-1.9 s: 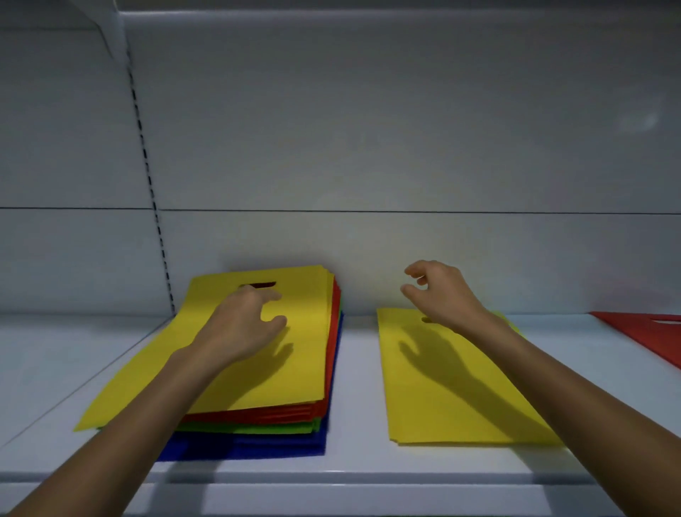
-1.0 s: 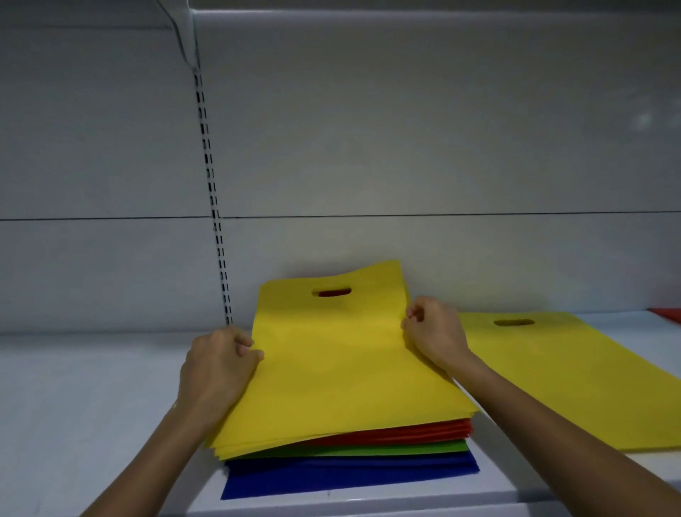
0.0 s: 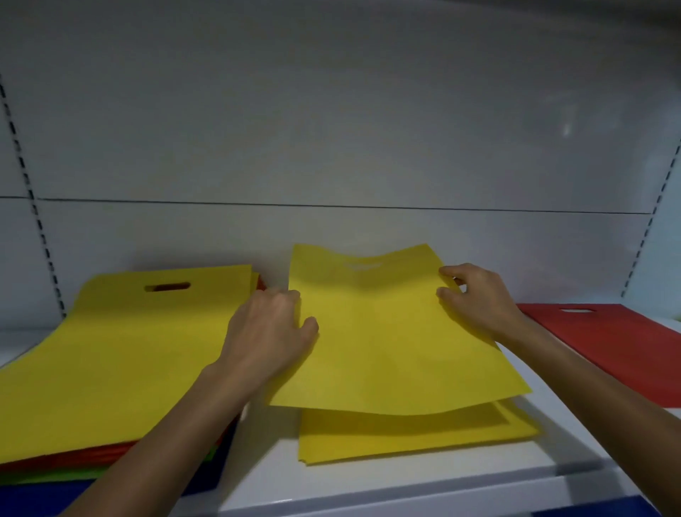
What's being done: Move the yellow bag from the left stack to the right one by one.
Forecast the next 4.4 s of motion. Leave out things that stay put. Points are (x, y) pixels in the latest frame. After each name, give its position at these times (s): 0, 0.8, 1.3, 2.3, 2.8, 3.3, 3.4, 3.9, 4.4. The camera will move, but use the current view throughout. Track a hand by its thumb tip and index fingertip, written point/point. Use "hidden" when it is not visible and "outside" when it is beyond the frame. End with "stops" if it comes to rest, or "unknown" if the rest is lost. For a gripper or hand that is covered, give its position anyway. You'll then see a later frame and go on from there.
yellow bag with cut-out handle: (381, 325) (397, 373) (391, 369) (391, 369) (391, 369) (391, 369) (391, 369) hidden hidden
yellow bag with cut-out handle: (133, 352) (133, 352) (133, 352) (139, 357) (166, 349) (323, 329) (349, 326) (410, 376) (406, 374)
left hand: (311, 307)/(294, 291) (342, 372)/(325, 378) (315, 331)/(300, 311) (36, 357)/(30, 334) (67, 334)/(75, 308) (244, 308)/(238, 285) (274, 310)/(266, 288) (345, 369)/(329, 377) (340, 379)/(324, 375)
right hand: (439, 285)/(440, 263) (456, 349)/(461, 342) (422, 318)/(420, 301) (220, 329)/(238, 323) (259, 307)/(266, 297) (387, 277)/(392, 264) (411, 283)/(415, 264) (458, 337)/(458, 324) (454, 350)/(462, 345)

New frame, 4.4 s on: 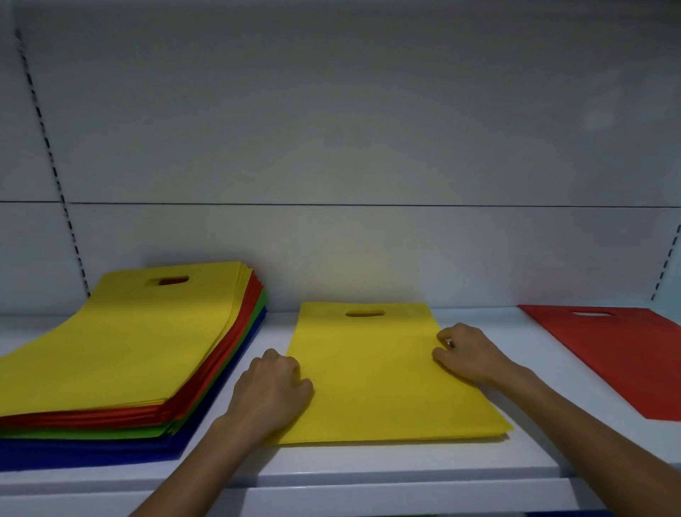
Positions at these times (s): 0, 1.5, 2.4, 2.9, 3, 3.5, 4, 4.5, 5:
yellow bag with cut-out handle: (375, 368) (352, 399) (352, 399) (352, 399) (352, 399) hidden hidden hidden hidden
yellow bag with cut-out handle: (133, 336) (147, 344) (246, 314) (364, 327) (368, 344) (372, 369) stops
yellow bag with cut-out handle: hidden hidden (144, 342) (144, 342) (144, 342) (144, 342) (144, 342) (144, 342) (211, 347)
left hand: (308, 369)/(297, 365) (44, 336)/(38, 324) (144, 286)/(154, 276) (290, 315)/(283, 296) (300, 330)/(291, 318) (305, 366)/(293, 372) (303, 338)/(294, 317) (146, 309)/(149, 290) (44, 340)/(37, 331)
right hand: (435, 348)/(447, 344) (206, 324)/(222, 324) (311, 264)/(316, 253) (426, 292)/(432, 271) (432, 312)/(436, 297) (435, 344)/(439, 341) (421, 307)/(425, 296) (272, 276)/(285, 264) (203, 320)/(218, 323)

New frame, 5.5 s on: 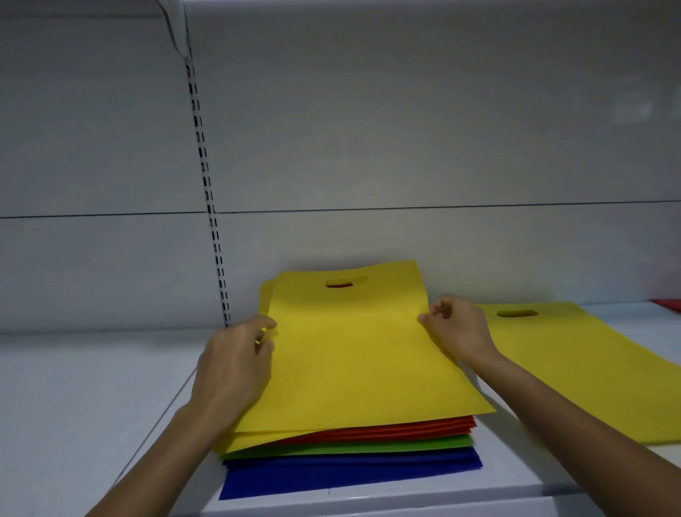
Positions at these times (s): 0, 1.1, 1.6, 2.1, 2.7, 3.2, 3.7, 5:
yellow bag with cut-out handle: (349, 350) (541, 354) (553, 370) (569, 366) stops
yellow bag with cut-out handle: (245, 440) (245, 440) (245, 440) (245, 440) (245, 440) (342, 353) (343, 347) (608, 356)
left hand: (270, 333)/(273, 310) (520, 334)/(501, 317) (520, 354)/(502, 348) (522, 343)/(498, 320) (316, 317)/(301, 297) (260, 356)/(244, 353) (256, 342)/(246, 354) (536, 338)/(518, 323)
right hand: (418, 314)/(430, 318) (619, 321)/(616, 302) (623, 342)/(621, 337) (622, 319)/(614, 305) (470, 280)/(461, 267) (396, 322)/(424, 326) (401, 324)/(431, 327) (634, 322)/(623, 308)

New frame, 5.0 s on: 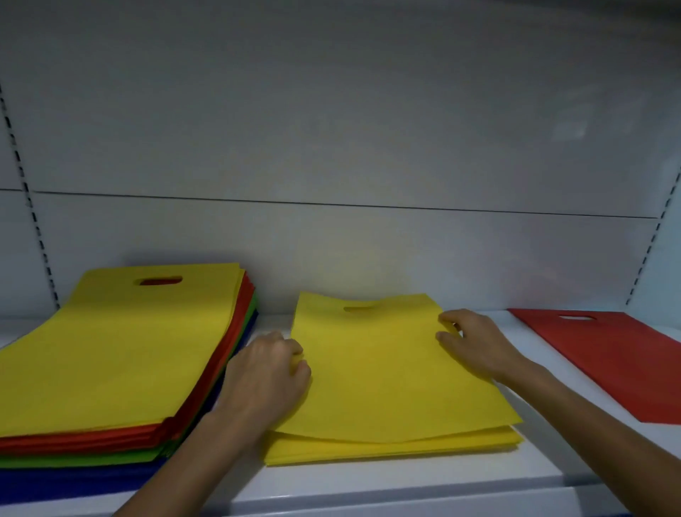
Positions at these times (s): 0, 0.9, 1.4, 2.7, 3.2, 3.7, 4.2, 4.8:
yellow bag with cut-out handle: (375, 365) (365, 386) (365, 386) (365, 386) (365, 386) (365, 386) hidden hidden
yellow bag with cut-out handle: (126, 346) (126, 346) (126, 346) (118, 341) (291, 312) (378, 367) stops
left hand: (309, 344)/(308, 327) (299, 341)/(290, 321) (103, 311)/(108, 296) (10, 336)/outside (193, 304)/(200, 283) (308, 357)/(303, 344) (305, 372)/(296, 367) (180, 315)/(180, 300)
right hand: (438, 330)/(440, 316) (429, 319)/(429, 303) (293, 278)/(298, 263) (213, 311)/(222, 309) (364, 276)/(365, 260) (435, 338)/(440, 325) (435, 352)/(441, 347) (346, 278)/(353, 266)

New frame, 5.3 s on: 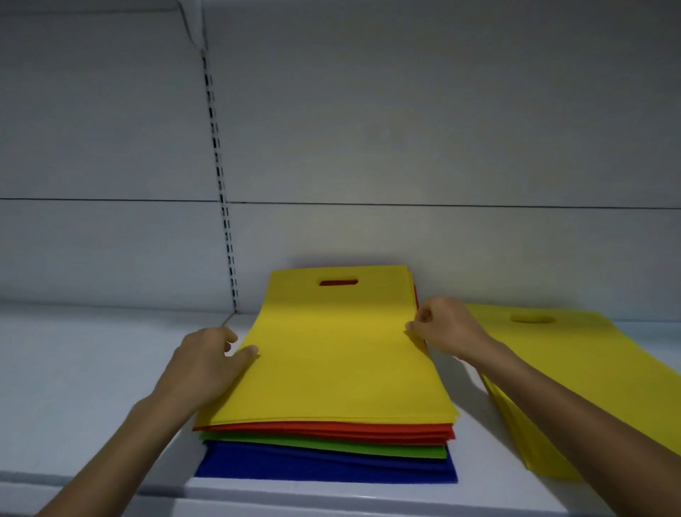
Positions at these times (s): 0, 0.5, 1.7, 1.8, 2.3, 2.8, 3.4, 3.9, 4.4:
yellow bag with cut-out handle: (335, 343) (335, 345) (596, 357) (595, 378) (594, 387) (591, 384) (588, 396) stops
left hand: (254, 340)/(235, 332) (250, 335)/(244, 341) (531, 346)/(510, 320) (538, 365)/(514, 345) (530, 377)/(510, 355) (526, 386)/(503, 382) (421, 312)/(411, 301) (249, 349)/(227, 335) (250, 350)/(249, 348)
right hand: (405, 321)/(422, 333) (409, 333)/(426, 336) (676, 333)/(669, 310) (673, 355)/(671, 345) (665, 369)/(656, 358) (662, 369)/(651, 366) (564, 294)/(550, 279) (396, 329)/(417, 337) (403, 329)/(418, 328)

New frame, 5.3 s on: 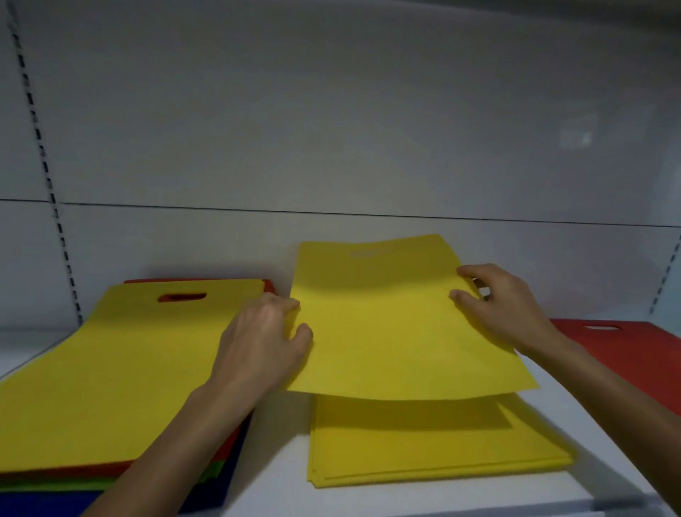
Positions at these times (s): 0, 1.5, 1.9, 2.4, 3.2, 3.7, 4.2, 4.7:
yellow bag with cut-out handle: (388, 318) (410, 401) (410, 401) (410, 401) (410, 401) (410, 401) hidden hidden
yellow bag with cut-out handle: (144, 368) (144, 368) (144, 368) (138, 368) (213, 302) (402, 337) (420, 385) (419, 383)
left hand: (303, 311)/(297, 283) (280, 332)/(278, 311) (61, 358)/(61, 336) (32, 375)/(17, 371) (95, 297)/(121, 282) (320, 319)/(316, 288) (347, 393)/(342, 387) (341, 389)/(338, 384)
right hand: (451, 286)/(454, 262) (438, 317)/(436, 303) (310, 304)/(307, 296) (245, 342)/(258, 355) (316, 254)/(320, 251) (466, 301)/(470, 270) (475, 364)/(476, 367) (474, 363)/(474, 367)

